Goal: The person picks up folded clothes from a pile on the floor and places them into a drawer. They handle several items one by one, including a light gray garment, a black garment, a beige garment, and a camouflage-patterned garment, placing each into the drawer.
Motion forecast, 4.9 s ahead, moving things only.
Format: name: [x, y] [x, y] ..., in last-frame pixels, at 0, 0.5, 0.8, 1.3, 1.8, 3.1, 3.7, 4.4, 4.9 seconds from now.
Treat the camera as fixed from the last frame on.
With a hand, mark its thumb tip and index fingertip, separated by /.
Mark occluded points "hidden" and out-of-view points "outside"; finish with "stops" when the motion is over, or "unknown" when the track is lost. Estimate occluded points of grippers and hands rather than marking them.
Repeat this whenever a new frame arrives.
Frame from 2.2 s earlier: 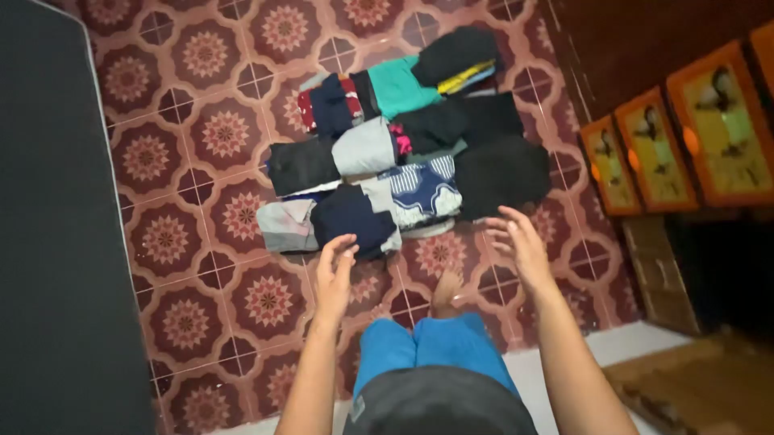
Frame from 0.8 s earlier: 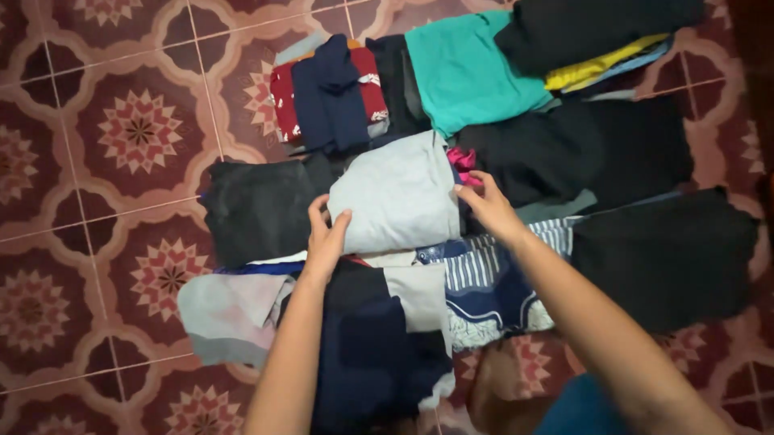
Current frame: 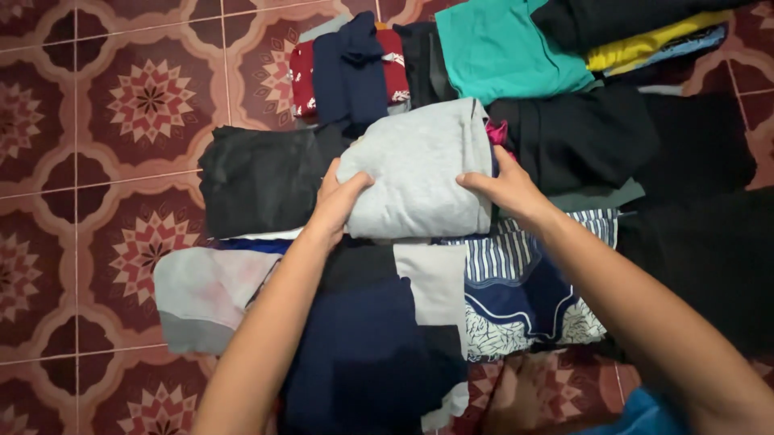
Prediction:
folded light gray garment bundle: [417, 172] [423, 181] [429, 190] [429, 190] [436, 164] [463, 173] [441, 161] [483, 196] hidden
left hand: [374, 177]/[359, 164] [365, 197]/[358, 172] [368, 209]/[373, 182] [363, 197]/[362, 169] [378, 173]/[360, 147] [409, 185]/[401, 128] [411, 171]/[380, 122] [440, 228]/[365, 126] unknown
right hand: [450, 178]/[469, 158] [473, 147]/[497, 124] [458, 161]/[466, 114] [462, 174]/[469, 141] [480, 130]/[487, 105] [522, 97]/[460, 104] [467, 157]/[465, 136] [577, 179]/[527, 189] unknown

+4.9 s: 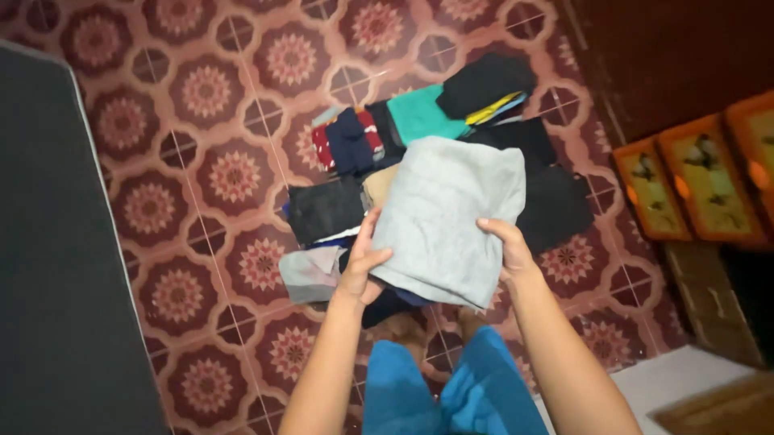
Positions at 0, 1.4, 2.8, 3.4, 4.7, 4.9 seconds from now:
folded light gray garment bundle: [447, 220] outside outside outside outside outside
left hand: [393, 249]/[381, 208] outside outside outside outside outside
right hand: [475, 221]/[474, 206] outside outside outside outside outside

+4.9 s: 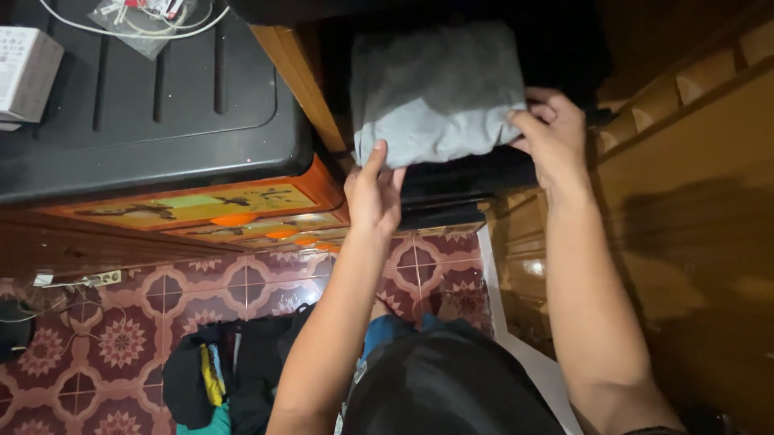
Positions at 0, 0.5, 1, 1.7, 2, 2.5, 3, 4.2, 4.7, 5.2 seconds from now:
folded light gray garment bundle: [438, 97] [436, 91] [430, 84] [430, 77] [430, 77] hidden hidden hidden hidden hidden
left hand: [383, 135]/[373, 143] [383, 139]/[385, 151] [372, 137]/[375, 149] [338, 235]/[342, 228] [299, 366]/[300, 355] outside outside outside outside outside
right hand: [507, 110]/[524, 89] [489, 116]/[492, 125] [480, 114]/[478, 129] [410, 189]/[392, 192] [366, 252]/[354, 258] [323, 399]/[316, 400] outside outside outside outside

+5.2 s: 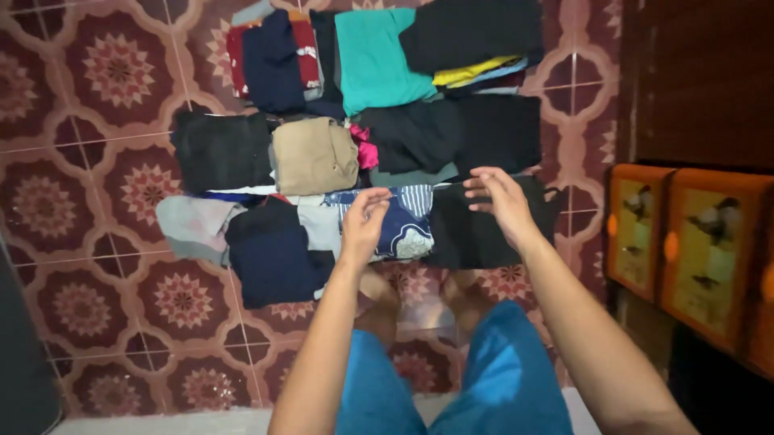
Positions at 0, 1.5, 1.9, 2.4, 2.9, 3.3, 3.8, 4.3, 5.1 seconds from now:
folded black garment bundle with pink piece: [409, 137] [427, 156] [422, 156] [424, 155] [415, 153] [422, 149] [419, 144] [439, 217] outside
left hand: [385, 202]/[386, 191] [390, 162]/[387, 164] [374, 151]/[362, 146] [387, 156]/[388, 142] [373, 147]/[380, 139] [385, 154]/[375, 132] [384, 145]/[376, 129] [374, 204]/[375, 170] [342, 410]/[391, 329]
right hand: [483, 176]/[472, 172] [451, 152]/[454, 145] [449, 153]/[450, 141] [446, 157]/[440, 144] [437, 156]/[438, 142] [445, 149]/[443, 139] [461, 134]/[446, 124] [549, 169]/[483, 164] outside/[518, 434]

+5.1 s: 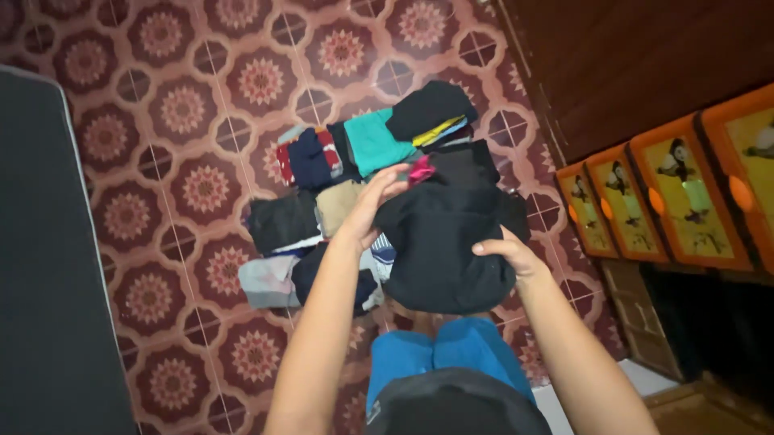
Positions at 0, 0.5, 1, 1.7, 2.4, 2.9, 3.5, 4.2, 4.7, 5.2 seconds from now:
folded black garment bundle with pink piece: [445, 242] [539, 277] [708, 375] outside outside outside outside outside outside outside
left hand: [394, 174]/[404, 166] [510, 283]/[507, 244] [665, 351]/[654, 315] outside outside outside outside outside outside outside
right hand: [472, 250]/[467, 219] [559, 291]/[557, 265] [737, 379]/[744, 347] outside outside outside outside outside outside outside

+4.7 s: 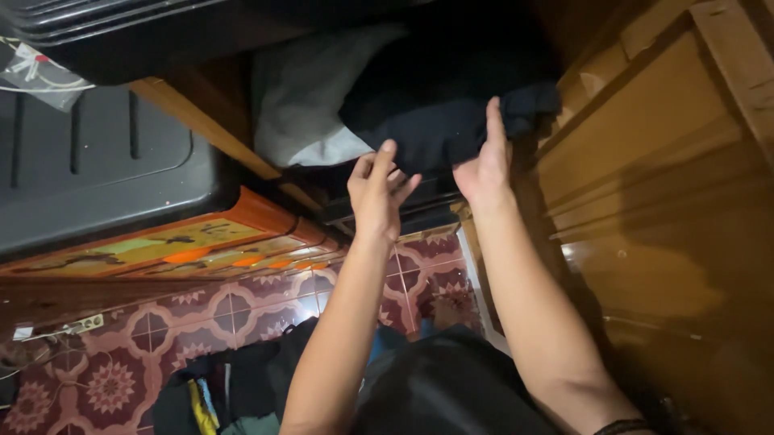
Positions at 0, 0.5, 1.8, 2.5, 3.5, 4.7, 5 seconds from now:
folded black garment bundle with pink piece: [445, 103] [451, 90] [463, 71] [476, 62] [466, 73] stops
left hand: [389, 145]/[388, 156] [418, 123]/[419, 147] [353, 130]/[370, 145] [351, 134]/[370, 146] [326, 150]/[338, 163] [298, 159]/[315, 167] [306, 155]/[317, 165]
right hand: [495, 93]/[478, 96] [438, 107]/[463, 113] [448, 134]/[446, 142] [429, 111]/[426, 100] [465, 115]/[457, 107] [451, 136]/[462, 129] [479, 130]/[519, 86]

